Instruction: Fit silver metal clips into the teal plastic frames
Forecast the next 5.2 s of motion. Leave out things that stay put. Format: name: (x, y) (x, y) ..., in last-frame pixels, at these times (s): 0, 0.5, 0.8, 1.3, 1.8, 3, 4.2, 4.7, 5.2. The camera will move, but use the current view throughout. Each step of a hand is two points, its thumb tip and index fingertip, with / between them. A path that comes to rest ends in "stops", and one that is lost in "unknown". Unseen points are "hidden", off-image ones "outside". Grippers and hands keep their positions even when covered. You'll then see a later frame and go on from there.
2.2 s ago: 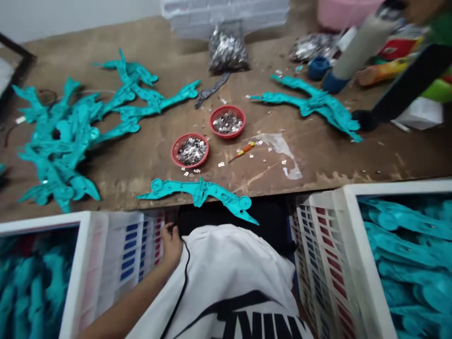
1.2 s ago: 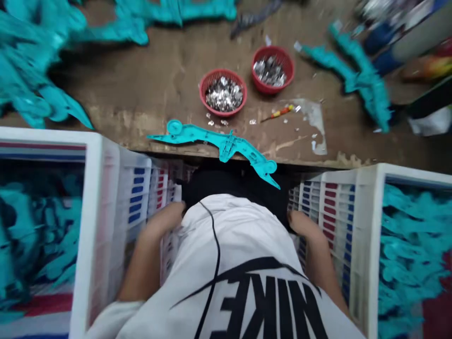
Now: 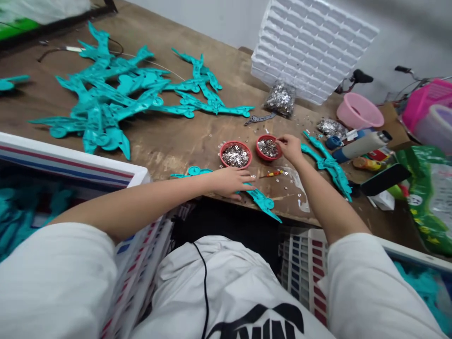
left hand: (238, 198)/(253, 192) (231, 206)/(252, 200) (236, 207)/(254, 197) (237, 164)/(232, 168) (233, 162)/(232, 164) (241, 161)/(238, 163) (248, 175)/(247, 173) (250, 180)/(248, 178) (243, 190)/(245, 191)
right hand: (277, 141)/(273, 141) (269, 153)/(263, 149) (274, 145)/(270, 143) (268, 150)/(264, 148) unknown

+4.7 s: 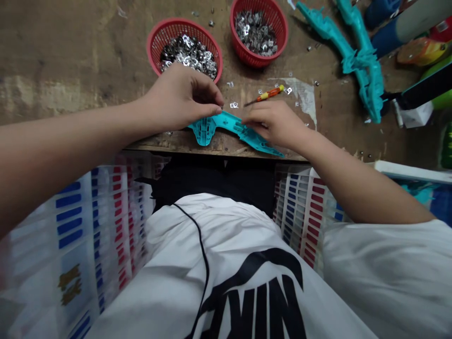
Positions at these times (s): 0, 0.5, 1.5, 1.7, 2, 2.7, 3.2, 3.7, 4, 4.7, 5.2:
teal plastic frame: (205, 125) (205, 124) (204, 122) (197, 119) (197, 121) (197, 119) (195, 124) (193, 123) (191, 123) (189, 119) (193, 126)
small red and yellow screwdriver: (266, 96) (266, 96) (266, 96) (266, 96) (266, 96) (266, 96) (263, 102) (251, 128) (250, 129) (244, 136) (252, 120)
left hand: (225, 112)/(225, 110) (220, 132)/(226, 133) (230, 141)/(238, 114) (223, 151)/(240, 136) (221, 151)/(241, 134) (222, 150)/(241, 135) (223, 139)/(233, 124) (223, 136)/(236, 128) (222, 134)/(232, 134) stops
right hand: (242, 128)/(239, 127) (243, 126)/(240, 128) (241, 117)/(234, 123) (241, 124)/(236, 128) (236, 132)/(229, 134) (244, 116)/(233, 118) (247, 113)/(245, 111) (238, 134)/(241, 136) (239, 134)/(239, 137) (239, 138)/(241, 144) (240, 118)/(241, 115)

